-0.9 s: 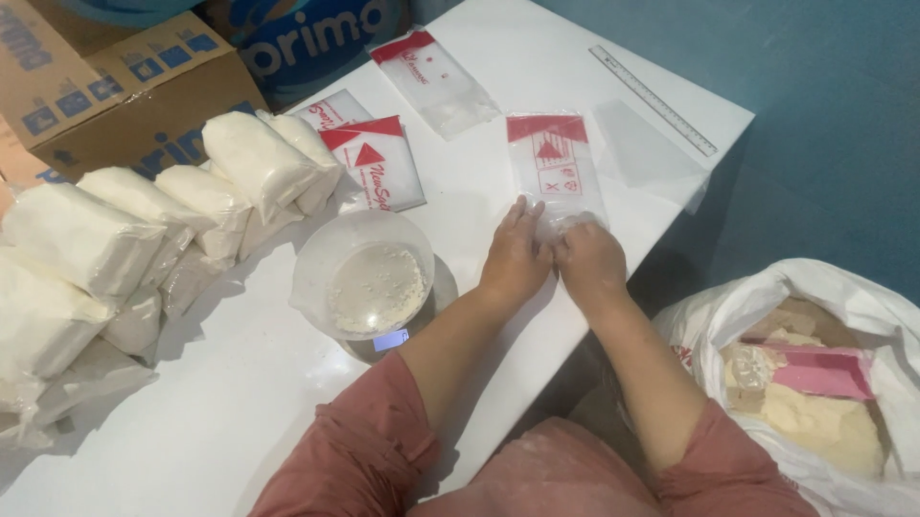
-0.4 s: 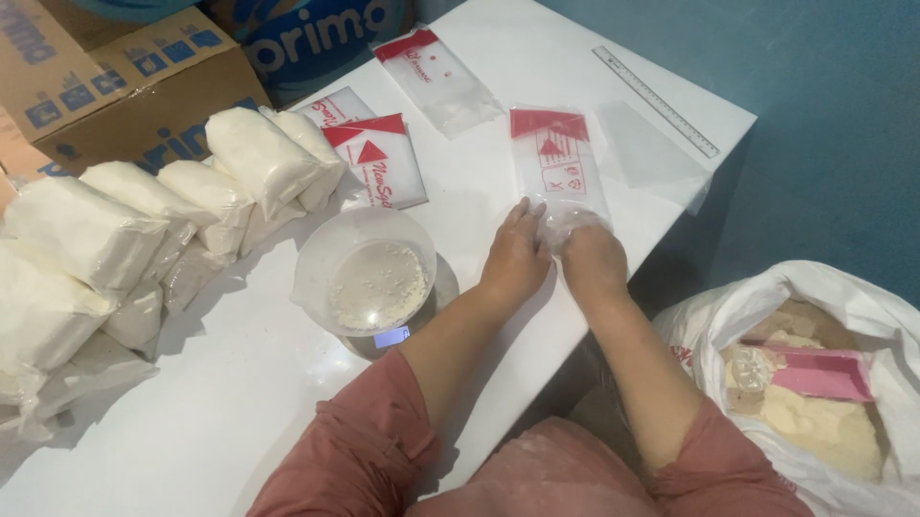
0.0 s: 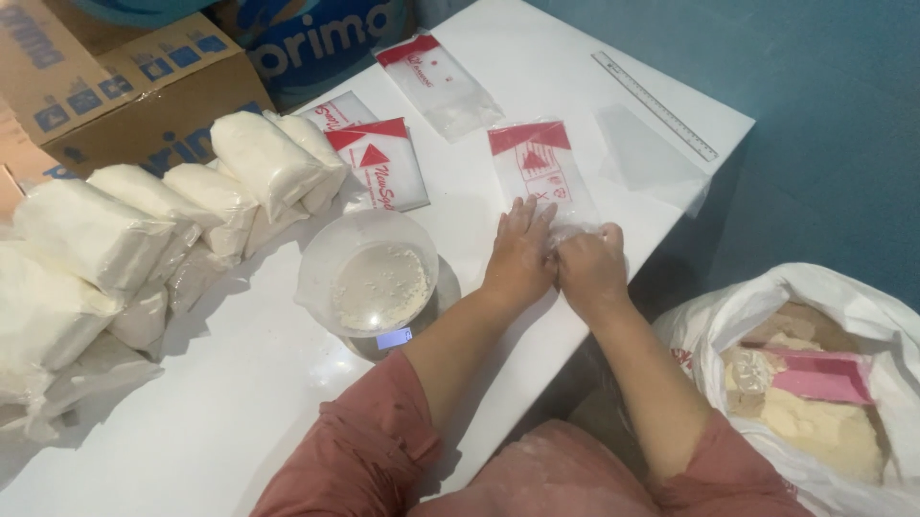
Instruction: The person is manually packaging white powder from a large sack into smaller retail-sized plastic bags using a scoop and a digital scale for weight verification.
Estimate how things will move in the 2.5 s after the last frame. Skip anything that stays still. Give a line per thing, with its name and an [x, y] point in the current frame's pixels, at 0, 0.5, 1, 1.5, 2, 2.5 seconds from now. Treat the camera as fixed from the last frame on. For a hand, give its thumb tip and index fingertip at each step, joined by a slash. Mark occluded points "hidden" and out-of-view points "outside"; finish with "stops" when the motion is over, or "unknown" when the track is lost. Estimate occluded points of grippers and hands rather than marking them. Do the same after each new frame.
red-labeled pack of plastic bags: [542, 180] [547, 196] [549, 203] [544, 224] stops
single clear plastic bag: hidden [564, 249] [686, 227] [583, 173] [528, 202] [542, 180]
left hand: [551, 253]/[552, 210] [544, 249]/[552, 217] [552, 260]/[556, 203] [509, 217]/[507, 199] [551, 284]/[516, 239] [549, 280]/[513, 228]
right hand: [560, 247]/[561, 260] [584, 248]/[573, 250] [825, 162]/[812, 163] [697, 58]/[691, 66] [576, 178]/[587, 166] [614, 128]/[607, 139]

